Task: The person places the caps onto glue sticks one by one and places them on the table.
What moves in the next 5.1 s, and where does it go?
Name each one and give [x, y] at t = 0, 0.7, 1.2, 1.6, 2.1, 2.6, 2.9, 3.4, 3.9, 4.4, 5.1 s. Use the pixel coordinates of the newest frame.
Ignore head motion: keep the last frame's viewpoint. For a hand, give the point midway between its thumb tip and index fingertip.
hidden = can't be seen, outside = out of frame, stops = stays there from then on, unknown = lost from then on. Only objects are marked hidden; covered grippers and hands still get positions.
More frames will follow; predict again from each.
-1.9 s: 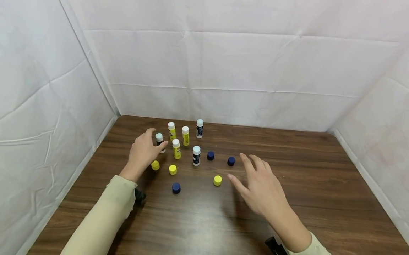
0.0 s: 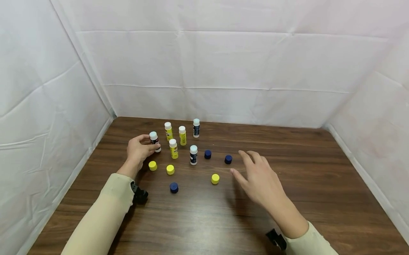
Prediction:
blue glue stick: [155, 142] [157, 141] [158, 139] [159, 139] [159, 139] [160, 140] [160, 142] [163, 142] [166, 142] [168, 145] [173, 148]
left hand: [159, 140] [160, 139] [161, 138] [163, 137] [164, 137] [164, 138] [165, 140] [167, 140] [171, 141] [174, 143] [178, 147]
right hand: [235, 159] [229, 157] [226, 158] [226, 160] [226, 160] [228, 159] [229, 161] [227, 160] stops

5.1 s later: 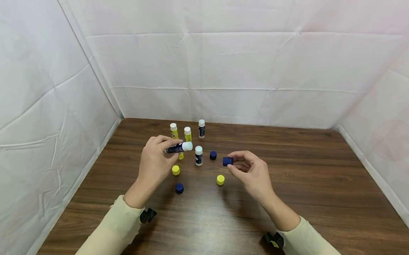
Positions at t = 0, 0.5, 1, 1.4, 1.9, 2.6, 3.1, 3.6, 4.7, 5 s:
blue glue stick: [178, 148] [182, 152] [188, 156] [191, 159] [198, 161] [201, 163] [203, 164] [204, 164] stops
blue glue stick cap: [228, 161] [226, 161] [225, 161] [222, 161] [221, 162] [220, 163] stops
left hand: [183, 147] [187, 151] [192, 154] [194, 156] [201, 158] [204, 160] [205, 160] stops
right hand: [229, 161] [227, 160] [226, 160] [224, 160] [224, 161] [223, 162] [222, 163] stops

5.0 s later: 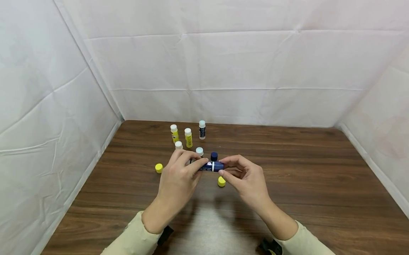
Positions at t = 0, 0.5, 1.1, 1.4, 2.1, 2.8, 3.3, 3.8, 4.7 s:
blue glue stick: [206, 167] [205, 168] [207, 169] [209, 170] [209, 170] [210, 171] [211, 171] [216, 168] [259, 161]
blue glue stick cap: [219, 166] [218, 168] [219, 169] [220, 169] [219, 170] [221, 170] [225, 169] [233, 166] [272, 155]
left hand: [207, 162] [208, 164] [210, 165] [211, 165] [211, 166] [212, 167] [213, 169] [204, 168] [200, 166]
right hand: [221, 166] [220, 166] [221, 167] [222, 168] [221, 168] [223, 168] [226, 167] [235, 163] [271, 153]

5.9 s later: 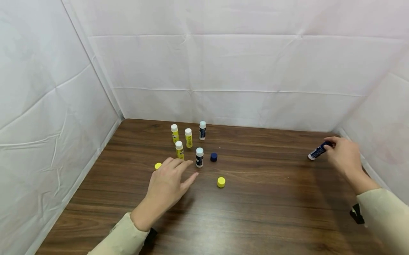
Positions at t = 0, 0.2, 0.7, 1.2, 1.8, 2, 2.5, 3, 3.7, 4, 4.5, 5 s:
blue glue stick: [316, 153] [322, 152] [330, 149] stops
blue glue stick cap: [327, 146] [332, 144] [339, 141] stops
left hand: [197, 167] [197, 167] [194, 167] [194, 168] [195, 168] [195, 168] [196, 165] [196, 161] [198, 158] [200, 157] [202, 156] [204, 157]
right hand: [321, 141] [327, 140] [335, 138] [336, 136] [340, 137] [337, 137] [311, 141] [294, 146] [283, 155] [276, 157] [268, 163] [257, 166]

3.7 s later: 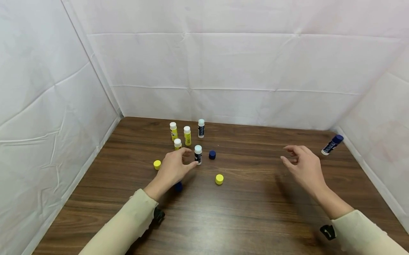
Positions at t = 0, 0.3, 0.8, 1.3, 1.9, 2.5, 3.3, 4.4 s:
blue glue stick: [198, 155] [198, 155] [198, 155] [198, 155] [198, 155] [199, 156] [197, 157] [188, 159]
right hand: [281, 153] [274, 155] [265, 161] [255, 164] [234, 159] [226, 157] [212, 153] [212, 155]

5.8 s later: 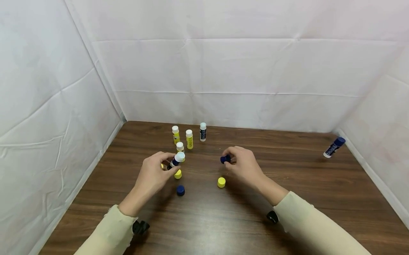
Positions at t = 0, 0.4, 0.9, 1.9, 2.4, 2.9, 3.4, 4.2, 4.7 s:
blue glue stick: [176, 162] [175, 163] [176, 166] [183, 168] [185, 168] [187, 168] [192, 170] [199, 172] [201, 172]
blue glue stick cap: [226, 159] [226, 162] [226, 166] [224, 169] [222, 171] [223, 171] [220, 172] [216, 173] [216, 173]
left hand: [182, 161] [180, 162] [182, 165] [186, 166] [188, 167] [189, 167] [193, 169] [200, 171] [202, 171]
right hand: [225, 159] [227, 162] [227, 165] [226, 169] [225, 170] [225, 171] [222, 172] [219, 173] [218, 173]

